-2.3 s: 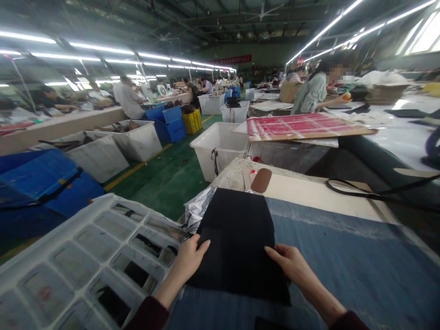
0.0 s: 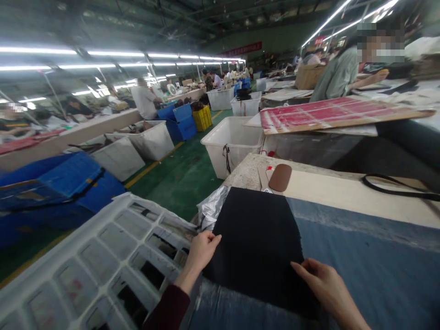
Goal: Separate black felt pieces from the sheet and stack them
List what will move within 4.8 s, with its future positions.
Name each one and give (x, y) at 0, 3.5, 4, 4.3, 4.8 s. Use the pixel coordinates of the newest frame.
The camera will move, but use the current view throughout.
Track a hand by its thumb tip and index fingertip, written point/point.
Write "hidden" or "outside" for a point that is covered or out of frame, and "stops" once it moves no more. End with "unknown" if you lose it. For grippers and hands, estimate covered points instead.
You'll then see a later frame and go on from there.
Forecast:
black felt piece: (256, 246) (256, 237) hidden hidden hidden
black felt piece: hidden outside (258, 251) (257, 247) (257, 247)
left hand: (220, 235)/(217, 244) (225, 279)/(228, 282) (221, 246)/(216, 258) (219, 242)/(217, 251) (220, 241)/(217, 249)
right hand: (293, 262)/(301, 279) outside/(312, 328) (298, 271)/(305, 290) (294, 261)/(300, 278) (294, 263)/(300, 280)

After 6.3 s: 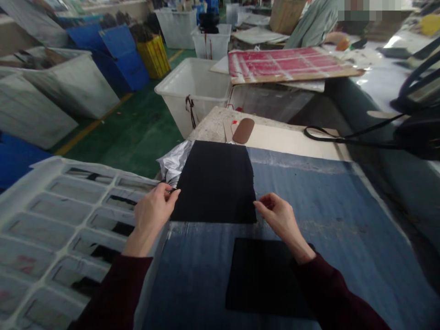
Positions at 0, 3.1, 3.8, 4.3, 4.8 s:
black felt piece: (268, 278) outside (271, 309) (233, 261) (220, 227)
left hand: (179, 191)/(172, 190) (271, 314)/(284, 305) (246, 277)/(249, 274) (210, 263)/(207, 251) (188, 211)/(180, 223)
right hand: (255, 202)/(258, 205) outside (270, 290)/(254, 258) unknown

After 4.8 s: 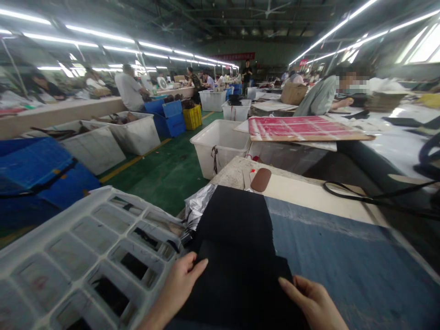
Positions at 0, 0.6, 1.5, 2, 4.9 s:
black felt piece: (237, 288) (234, 238) (237, 233) (237, 233) (235, 221)
left hand: (207, 260)/(197, 273) (203, 233)/(201, 241) (204, 231)/(200, 240) (204, 231)/(200, 241) (206, 264)/(202, 278)

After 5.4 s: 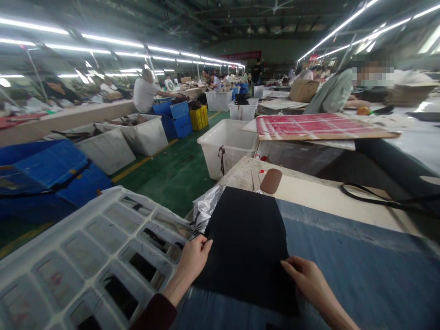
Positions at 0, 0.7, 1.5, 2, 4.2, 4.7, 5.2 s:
black felt piece: (247, 246) (248, 244) (246, 241) (249, 241) (246, 234) hidden hidden
black felt piece: hidden hidden outside outside (250, 324) (246, 252) (246, 245)
left hand: (211, 240)/(209, 248) (213, 236)/(209, 245) (214, 236)/(209, 246) (206, 248)/(199, 246) (222, 285)/(221, 287) (210, 242)/(208, 250) (210, 238)/(208, 245)
right hand: (280, 260)/(283, 271) (282, 257)/(285, 272) (283, 258)/(285, 270) (297, 315)/(305, 327) outside (276, 265)/(286, 279) (276, 254)/(280, 271)

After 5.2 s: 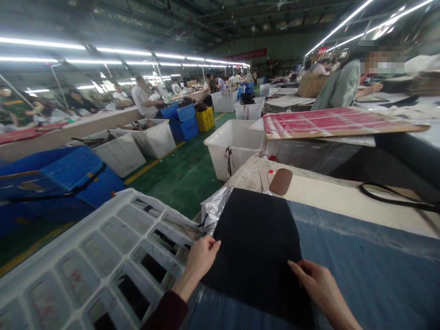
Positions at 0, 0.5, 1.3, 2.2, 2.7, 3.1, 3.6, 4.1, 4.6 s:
black felt piece: hidden hidden outside outside outside outside outside outside (256, 268)
left hand: (218, 241)/(216, 248) (220, 241)/(217, 250) (218, 243)/(210, 244) outside outside outside outside (224, 291)/(217, 310) (222, 246)/(218, 255)
right hand: (289, 260)/(293, 278) (291, 260)/(295, 276) (293, 261)/(299, 273) outside unknown

